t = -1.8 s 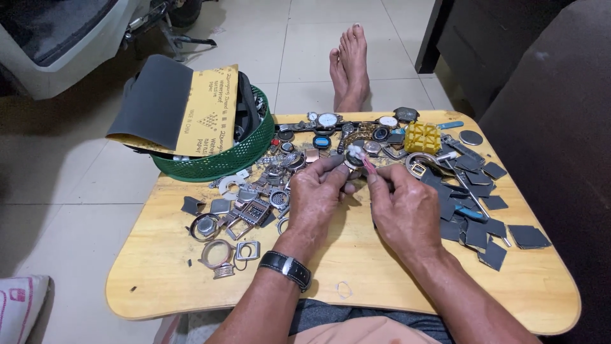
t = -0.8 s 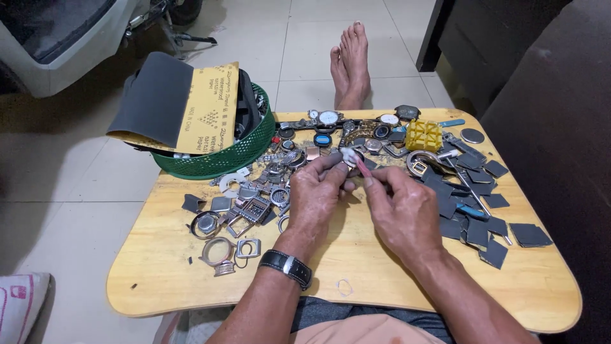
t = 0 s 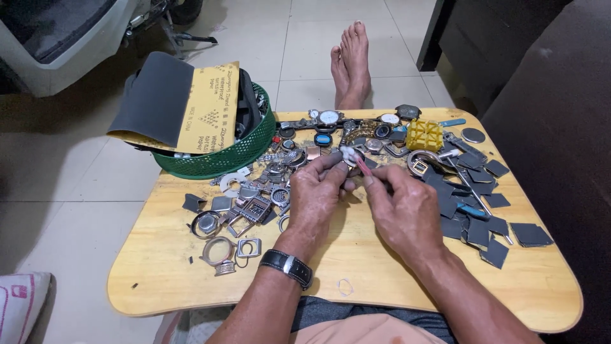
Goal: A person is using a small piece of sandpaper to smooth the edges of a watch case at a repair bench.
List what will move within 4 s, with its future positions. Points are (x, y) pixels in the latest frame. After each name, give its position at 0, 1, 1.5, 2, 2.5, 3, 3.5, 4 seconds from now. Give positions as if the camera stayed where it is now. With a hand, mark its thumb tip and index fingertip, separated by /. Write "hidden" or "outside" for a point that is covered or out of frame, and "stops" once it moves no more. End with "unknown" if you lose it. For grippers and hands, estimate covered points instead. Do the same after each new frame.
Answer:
pink tool with white cotton tip: (361, 164) (368, 158) (364, 161) (362, 167) (366, 169) (373, 158) (365, 168) (360, 174)
left hand: (342, 166)/(343, 156) (348, 166)/(348, 156) (345, 167)/(346, 156) (341, 165)/(342, 156) (335, 162)/(337, 152) (338, 164)/(343, 155) (344, 169)/(348, 156) (341, 154)/(342, 154)
right hand: (369, 181)/(369, 178) (379, 173)/(374, 174) (373, 176)/(370, 177) (370, 184)/(367, 184) (377, 185)/(371, 185) (382, 174)/(379, 174) (375, 183)/(369, 184) (366, 185)/(366, 183)

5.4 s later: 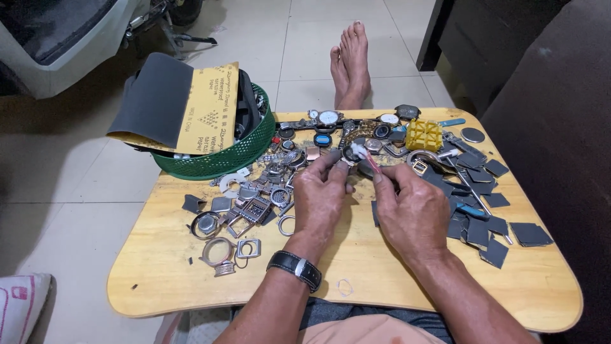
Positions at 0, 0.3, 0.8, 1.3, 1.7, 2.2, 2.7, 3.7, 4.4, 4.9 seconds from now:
left hand: (340, 167)/(337, 156) (345, 168)/(344, 155) (341, 166)/(341, 153) (339, 165)/(339, 153) (341, 167)/(341, 155) (346, 169)/(347, 156) (350, 172)/(351, 158) (345, 170)/(333, 150) (343, 169)/(342, 157) (349, 170)/(348, 160)

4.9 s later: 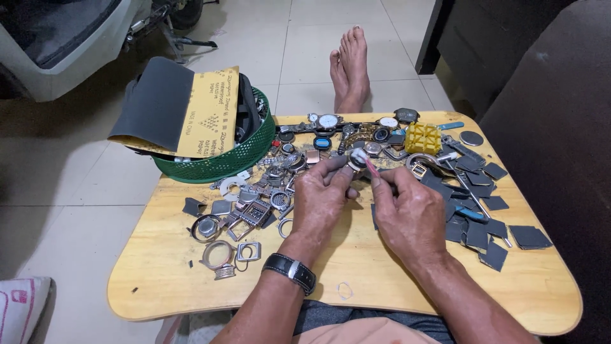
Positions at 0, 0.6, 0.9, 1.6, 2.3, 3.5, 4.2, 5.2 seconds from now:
left hand: (350, 171)/(350, 161) (341, 167)/(340, 158) (343, 169)/(343, 159) (339, 166)/(338, 158) (344, 169)/(343, 159) (348, 171)/(349, 162) (338, 169)/(339, 158) (342, 155)/(341, 154)

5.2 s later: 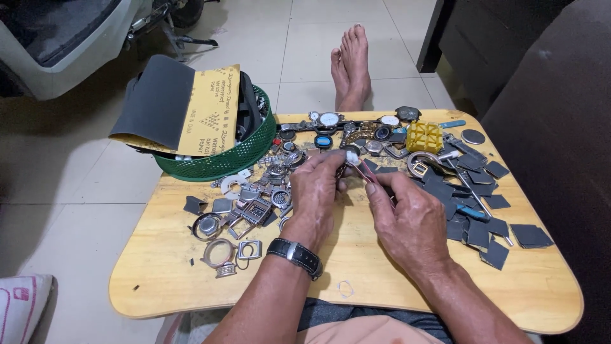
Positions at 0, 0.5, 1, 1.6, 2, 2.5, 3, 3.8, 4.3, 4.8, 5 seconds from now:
pink tool with white cotton tip: (365, 172) (367, 170) (373, 162) (375, 168) (378, 165) (365, 172) (370, 165) (366, 169) (375, 168) (368, 170) (367, 171)
left hand: (343, 154)/(342, 153) (344, 157)/(345, 156) (347, 172)/(347, 157) (347, 171)/(347, 156) (347, 173)/(349, 158) (346, 168)/(344, 157) (349, 173)/(348, 159) (349, 174)/(352, 160) (346, 173)/(347, 159) (347, 158)/(347, 159) (342, 157)/(344, 158)
right hand: (372, 185)/(371, 182) (376, 181)/(373, 181) (385, 176)/(383, 176) (385, 182)/(382, 183) (387, 180)/(385, 181) (376, 188)/(373, 188) (380, 181)/(378, 180) (377, 183)/(372, 183) (385, 183)/(383, 184) (377, 185)/(375, 184) (373, 188)/(372, 184)

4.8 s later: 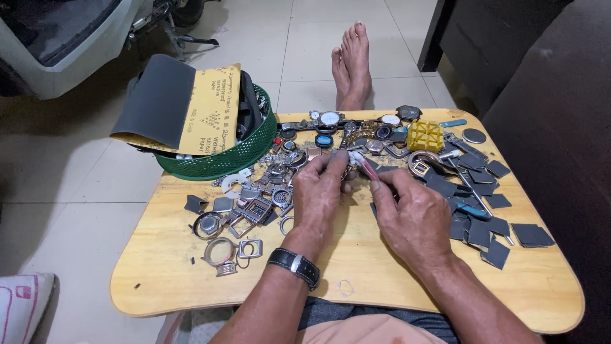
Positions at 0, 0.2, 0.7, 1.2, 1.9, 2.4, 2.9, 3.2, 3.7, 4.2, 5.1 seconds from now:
left hand: (346, 157)/(347, 158) (342, 156)/(343, 156) (343, 158)/(346, 156) (347, 170)/(351, 159) (341, 167)/(341, 155) (345, 170)/(343, 157) (337, 166)/(341, 156) (334, 167)/(340, 160) (347, 173)/(346, 157) (345, 172)/(346, 156) (339, 168)/(336, 156)

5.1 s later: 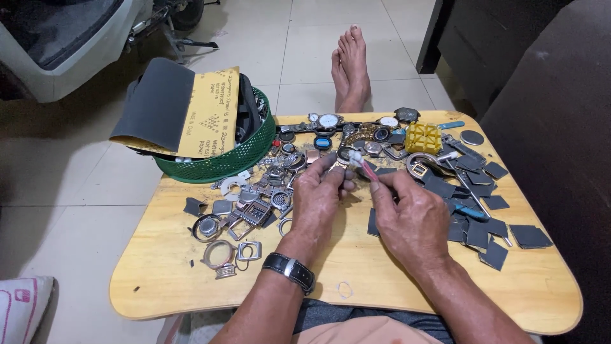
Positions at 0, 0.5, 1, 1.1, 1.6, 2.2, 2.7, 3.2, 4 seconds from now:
metal-band wristwatch with dark dial: (346, 155) (342, 154) (348, 156) (349, 156) (358, 164) (341, 126) (337, 123) (337, 123) (330, 125)
pink tool with white cotton tip: (368, 170) (361, 176) (370, 171) (365, 172) (366, 165) (392, 159) (393, 159) (373, 152) (360, 148)
left hand: (338, 171)/(335, 158) (339, 156)/(335, 154) (337, 163)/(340, 157) (341, 165)/(343, 155) (346, 170)/(349, 160) (337, 137)/(337, 126) (327, 132)/(329, 123) (310, 141)/(312, 128) (254, 128)/(244, 117)
right hand: (379, 184)/(375, 186) (369, 190)/(368, 187) (381, 186)/(379, 185) (376, 187)/(373, 187) (381, 178)/(374, 179) (401, 175)/(397, 175) (401, 175)/(399, 175) (378, 168)/(378, 166) (360, 160)/(362, 153)

